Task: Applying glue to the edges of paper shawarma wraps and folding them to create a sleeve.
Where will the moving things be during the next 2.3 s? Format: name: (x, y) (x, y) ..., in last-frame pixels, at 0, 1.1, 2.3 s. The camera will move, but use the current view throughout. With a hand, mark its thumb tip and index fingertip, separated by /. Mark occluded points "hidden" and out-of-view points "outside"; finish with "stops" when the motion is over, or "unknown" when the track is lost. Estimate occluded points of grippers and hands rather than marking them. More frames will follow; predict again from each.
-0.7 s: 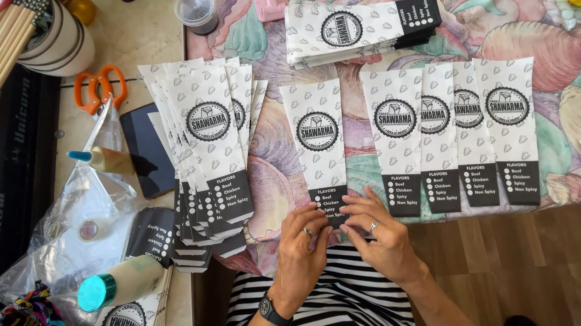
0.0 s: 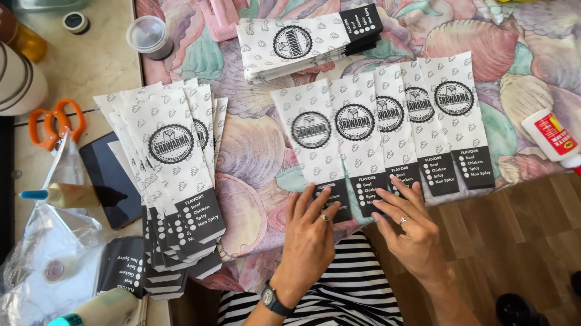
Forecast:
printed paper shawarma wrap: (180, 165) (259, 149) (370, 180)
printed paper shawarma wrap: hidden (224, 163) (113, 186)
left hand: (328, 218)/(337, 202) (294, 210)/(293, 189) (82, 175)/(78, 169)
right hand: (373, 215)/(374, 201) (340, 225)/(337, 210) (472, 174)/(469, 178)

